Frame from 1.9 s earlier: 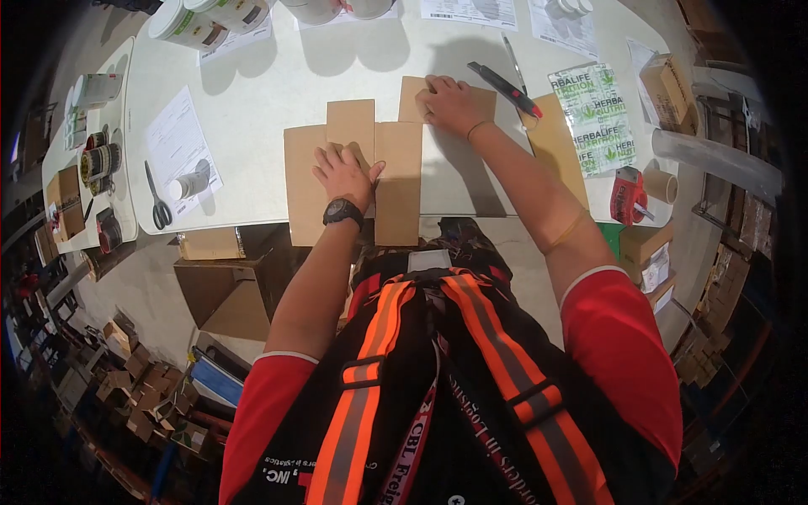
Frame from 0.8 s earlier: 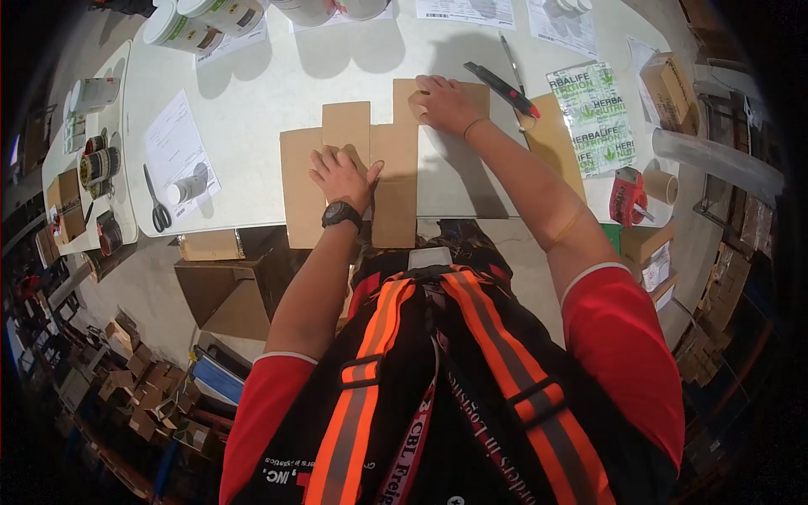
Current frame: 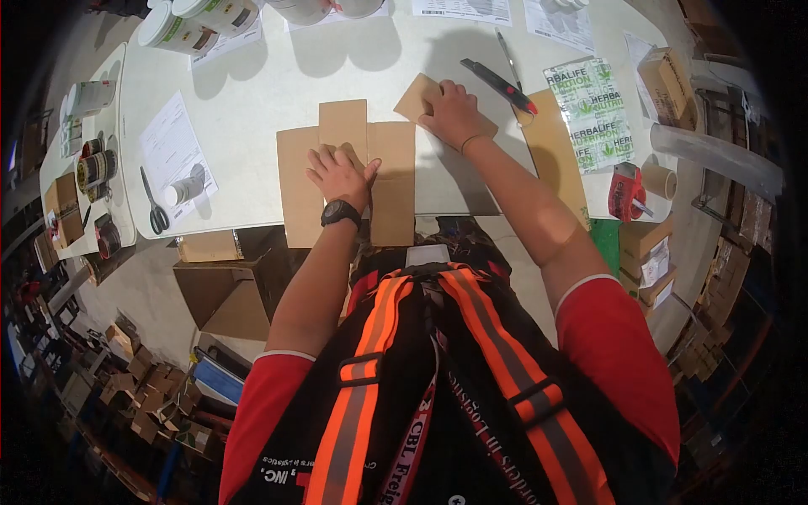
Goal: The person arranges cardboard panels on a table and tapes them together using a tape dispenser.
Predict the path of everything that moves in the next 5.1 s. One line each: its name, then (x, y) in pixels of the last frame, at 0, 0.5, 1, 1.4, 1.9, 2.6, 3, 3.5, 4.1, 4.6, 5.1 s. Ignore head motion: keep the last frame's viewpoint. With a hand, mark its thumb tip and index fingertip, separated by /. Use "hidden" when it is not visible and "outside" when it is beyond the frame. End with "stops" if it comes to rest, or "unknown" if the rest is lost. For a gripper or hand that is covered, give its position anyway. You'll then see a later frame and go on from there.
small rectangular cardboard panel: (446, 114) (440, 143) stops
red tape dispenser: (625, 192) (625, 192) (625, 192) (625, 192) (625, 192) (625, 192) (625, 192) (625, 192) (629, 193) (604, 262) (518, 253)
white marker pen: (643, 207) (643, 207) (643, 207) (643, 207) (643, 207) (643, 207) (644, 209) (680, 213) (670, 197) hidden hidden
left hand: (376, 161)/(336, 152) (377, 161)/(336, 151) (374, 162)/(337, 150) (369, 164)/(338, 150) (368, 163)/(338, 150) (336, 152)/(320, 143) (400, 191)/(402, 204) (494, 216)/(490, 224) (503, 232)/(499, 238) (606, 223)/(601, 236) (473, 222)/(476, 233)
right hand: (425, 117)/(427, 102) (433, 133)/(446, 113) (431, 134)/(449, 117) (430, 134)/(452, 117) (433, 135)/(453, 117) (482, 129)/(505, 117) (628, 203)/(642, 199) (687, 225)/(688, 219) (623, 210)/(628, 206) (629, 281)/(622, 255) (547, 264)/(531, 240)

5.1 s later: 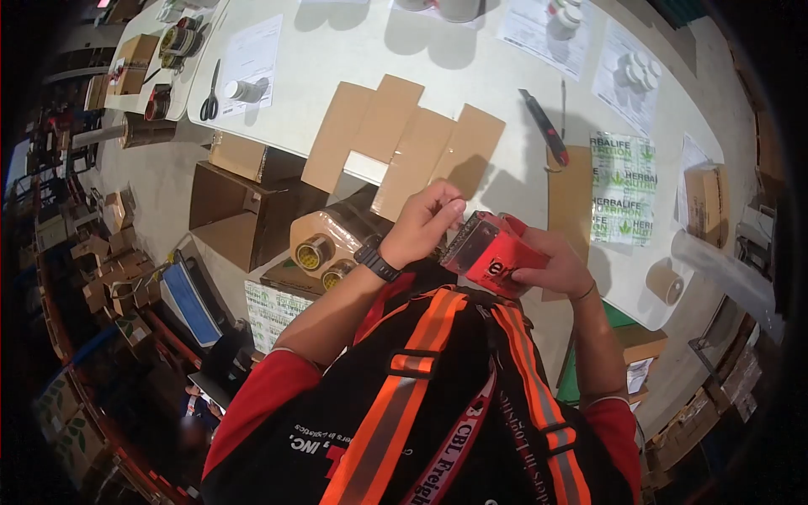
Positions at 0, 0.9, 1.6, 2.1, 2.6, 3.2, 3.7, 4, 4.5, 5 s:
red tape dispenser: (492, 254) (503, 197) (492, 168) (497, 168) (475, 179) (488, 186) (492, 185) (495, 183) (494, 176) (491, 174)
left hand: (460, 199)/(459, 213) (329, 95)/(325, 102) (333, 93)/(326, 95) (333, 97)/(320, 89) (300, 127)/(293, 138) (320, 107)/(321, 106) (329, 105)/(332, 109) stops
right hand: (516, 277)/(510, 249) (508, 197)/(516, 200) (495, 158)/(509, 170) (501, 158)/(511, 168) (486, 175)/(496, 175) (497, 179)/(503, 187) (501, 177)/(506, 186) (501, 174)/(512, 185) (498, 165)/(508, 178) (495, 163)/(504, 176)

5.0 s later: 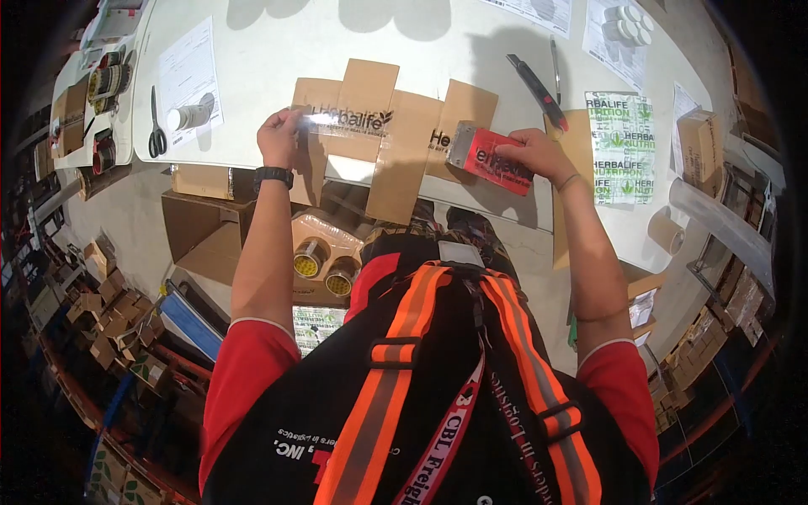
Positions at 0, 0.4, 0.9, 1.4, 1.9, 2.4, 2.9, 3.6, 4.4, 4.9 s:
red tape dispenser: (492, 158) (492, 158) (497, 154) (499, 144) (499, 140) stops
left hand: (297, 112)/(296, 112) (297, 114)/(296, 113) (300, 111)/(298, 116) (302, 103)/(298, 111) (302, 100)/(297, 106) (302, 99)/(298, 105) (304, 98)/(296, 103) (303, 97)/(296, 102) (307, 96)/(299, 100) (431, 143)/(423, 108)
right hand: (498, 148)/(508, 159) (497, 148)/(508, 158) (503, 146)/(513, 156) (503, 135)/(514, 147) (502, 131)/(515, 142) (500, 128)/(514, 139) stops

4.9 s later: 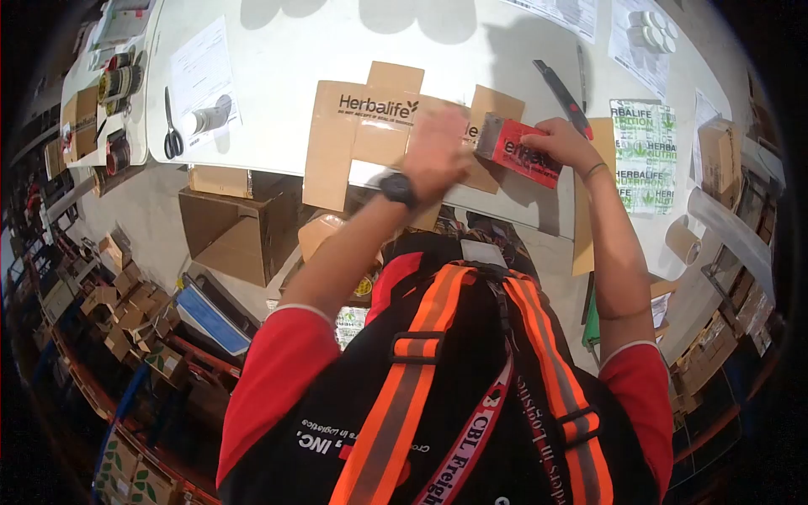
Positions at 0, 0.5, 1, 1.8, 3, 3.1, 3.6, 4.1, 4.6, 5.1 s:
small rectangular cardboard panel: (489, 136) (489, 136) (489, 136) (489, 136) (489, 136) (500, 148) (503, 124) (360, 95) (364, 88) (367, 90)
large notched cardboard sheet: (381, 144) (381, 144) (381, 144) (381, 144) (401, 157) (406, 161) (445, 218) (349, 176) (345, 161) (355, 152)
red tape dispenser: (520, 149) (520, 149) (524, 153) (543, 163) (558, 175) (565, 179) (608, 203) (410, 143) (391, 125) (405, 128)
left hand: (458, 152)/(450, 116) (372, 106)/(328, 77) (487, 168)/(478, 109) (507, 175)/(490, 114) (357, 184)/(360, 144) (359, 184)/(358, 143) (407, 202)/(398, 166) (385, 182)/(369, 172) (408, 193)/(402, 181) (370, 155)/(349, 155)
right hand: (523, 140)/(534, 148) (525, 141)/(535, 148) (536, 150)/(530, 134) (544, 151)/(541, 143) (565, 168)/(557, 154) (574, 172)/(563, 157) (634, 199)/(613, 170) (419, 131)/(416, 115) (394, 102)/(395, 98) (412, 117)/(409, 106)

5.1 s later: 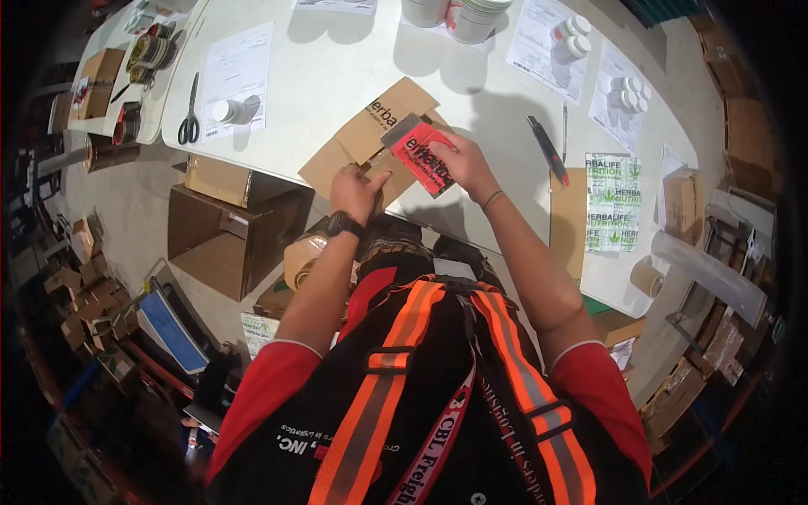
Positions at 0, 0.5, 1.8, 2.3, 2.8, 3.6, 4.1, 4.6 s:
small rectangular cardboard panel: (386, 121) (394, 117) (404, 114) (403, 116) (403, 117) (401, 119) (397, 120) (402, 130)
large notched cardboard sheet: (376, 168) (391, 165) (395, 164) (399, 161) (396, 163) (392, 166) (388, 168) (397, 171)
red tape dispenser: (423, 154) (422, 164) (423, 161) (421, 160) (449, 188) (444, 188) (453, 189) (520, 203)
left hand: (384, 175)/(363, 174) (388, 160)/(380, 128) (389, 158)/(396, 107) (381, 153)/(402, 107) unknown
right hand: (432, 145)/(428, 138) (432, 166)/(435, 143) (434, 163)/(439, 145) (430, 168)/(437, 146) (459, 189)/(462, 171) (453, 188)/(460, 174) (460, 177)/(463, 171) (514, 208)/(529, 208)

